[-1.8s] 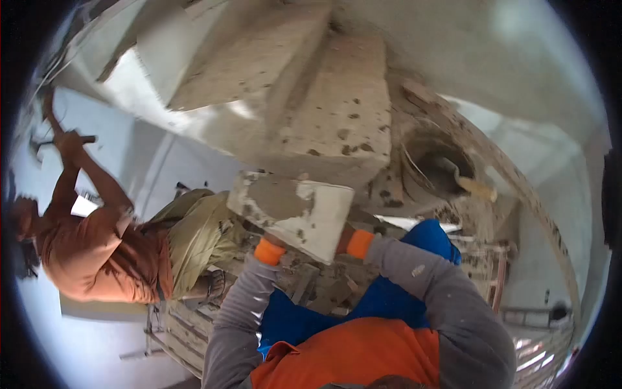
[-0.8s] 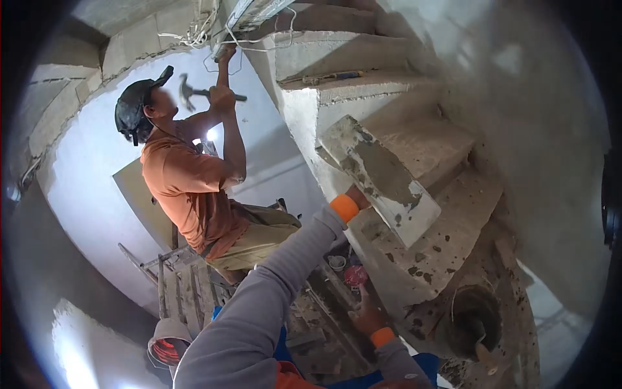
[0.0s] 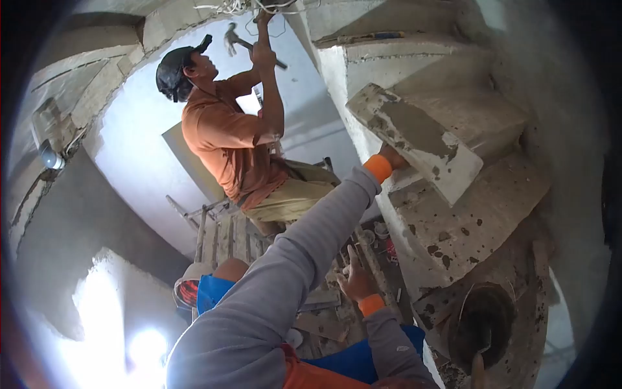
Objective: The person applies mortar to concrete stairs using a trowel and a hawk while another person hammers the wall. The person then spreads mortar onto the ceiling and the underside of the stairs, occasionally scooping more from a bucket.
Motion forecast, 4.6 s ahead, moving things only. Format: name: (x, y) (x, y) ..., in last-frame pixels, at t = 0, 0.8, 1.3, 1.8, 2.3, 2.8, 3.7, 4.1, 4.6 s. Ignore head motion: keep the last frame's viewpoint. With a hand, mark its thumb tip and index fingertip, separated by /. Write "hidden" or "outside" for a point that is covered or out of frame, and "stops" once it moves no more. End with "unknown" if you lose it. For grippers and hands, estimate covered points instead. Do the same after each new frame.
rectangular mortar hawk: (415, 142) (416, 141) (414, 143) (422, 137) (425, 136) (427, 136) (425, 134) (424, 136) (417, 133)
wooden-handled trowel: (482, 352) (482, 352) (482, 352) (482, 352) (481, 349) (501, 326) (481, 345) (488, 367) (563, 195)
left hand: (417, 156)/(418, 133) (418, 158)/(421, 137) (423, 152)/(423, 134) (420, 148)/(422, 132) (422, 145)/(422, 132) (420, 147)/(420, 134) (421, 144)/(422, 131) (419, 153)/(422, 139) (426, 143)/(426, 123)
right hand: (341, 275)/(354, 247) (346, 272)/(359, 246) (360, 275)/(374, 252) (391, 306)/(393, 303) (474, 360)/(484, 363) (512, 347)/(515, 347) (473, 367)/(485, 364) (485, 373)/(497, 372) (552, 272)/(570, 263)

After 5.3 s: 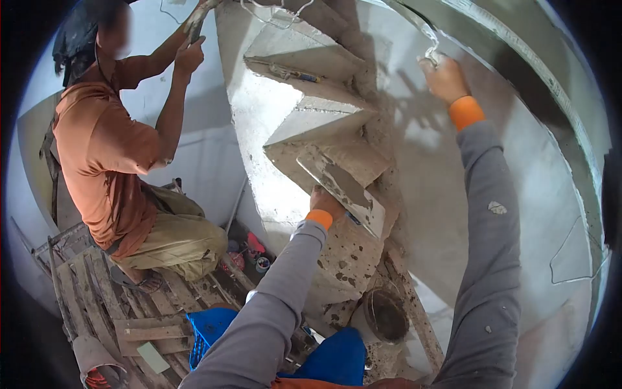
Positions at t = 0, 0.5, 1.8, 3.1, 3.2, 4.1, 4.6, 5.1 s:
rectangular mortar hawk: (341, 190) (346, 151) (345, 128) (340, 146) (339, 147) (334, 153) (342, 162) (348, 205)
wooden-handled trowel: (423, 31) (437, 20) (446, 28) (446, 35) (437, 31) (451, 36) (498, 136) (402, 232)
left hand: (349, 199)/(346, 182) (359, 159)/(361, 140) (361, 123)/(361, 124) (349, 150)/(351, 146) (347, 151)/(350, 147) (337, 158)/(342, 155) (344, 177)/(349, 159) (337, 218)/(349, 198)
right hand: (420, 60)/(428, 63) (439, 46)/(447, 48) (449, 60)/(458, 60) (444, 67)/(454, 68) (434, 64)/(445, 64) (451, 66)/(460, 69) (483, 170)/(494, 165) (410, 253)/(418, 242)

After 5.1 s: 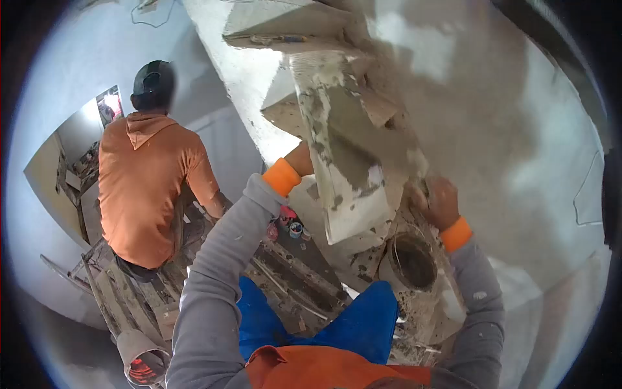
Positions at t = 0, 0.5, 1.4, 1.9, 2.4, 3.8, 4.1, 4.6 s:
rectangular mortar hawk: (342, 146) (339, 154) (311, 120) (316, 118) hidden (335, 134) stops
wooden-handled trowel: (403, 165) (462, 230) (437, 272) (433, 270) (421, 267) (409, 57) outside outside
left hand: (332, 160)/(342, 139) (350, 174)/(360, 157) (306, 133)/(310, 119) (311, 132)/(314, 118) unknown
right hand: (413, 186)/(421, 174) (453, 255)/(455, 254) (434, 277)/(435, 278) (430, 272)/(430, 272) (427, 283)/(429, 278) (426, 97)/(434, 94) outside (425, 17)/(433, 13)

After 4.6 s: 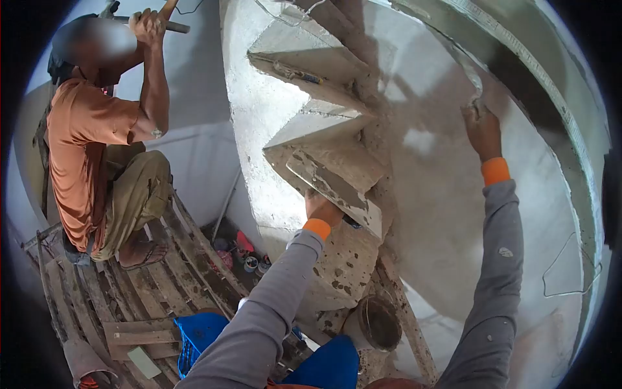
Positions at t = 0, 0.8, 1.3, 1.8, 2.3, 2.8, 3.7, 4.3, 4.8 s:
wooden-handled trowel: (468, 72) (478, 46) (485, 55) (452, 41) (448, 60) (461, 67) (518, 84) (460, 52) (479, 81)
right hand: (465, 106)/(470, 103) (474, 70)/(479, 70) (482, 83)/(486, 81) (455, 72)/(460, 75) (456, 87)/(460, 91) (469, 99)/(473, 100) (512, 113)/(517, 109) (460, 76)/(466, 78) (480, 117)/(486, 115)

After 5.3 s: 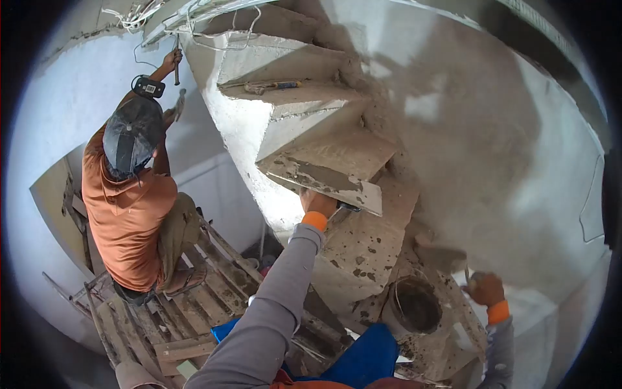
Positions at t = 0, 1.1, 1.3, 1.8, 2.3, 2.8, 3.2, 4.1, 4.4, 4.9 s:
wooden-handled trowel: (452, 263) (417, 305) (420, 307) (421, 308) (422, 309) (414, 305) (416, 305) (424, 304) stops
right hand: (465, 288)/(474, 280) (435, 312)/(439, 309) (432, 315)/(437, 308) (433, 316)/(439, 310) (430, 318)/(435, 309) (426, 316)/(432, 311) (430, 317)/(435, 309) (442, 304)/(445, 305) (439, 308)/(442, 306) (438, 311)/(440, 307)

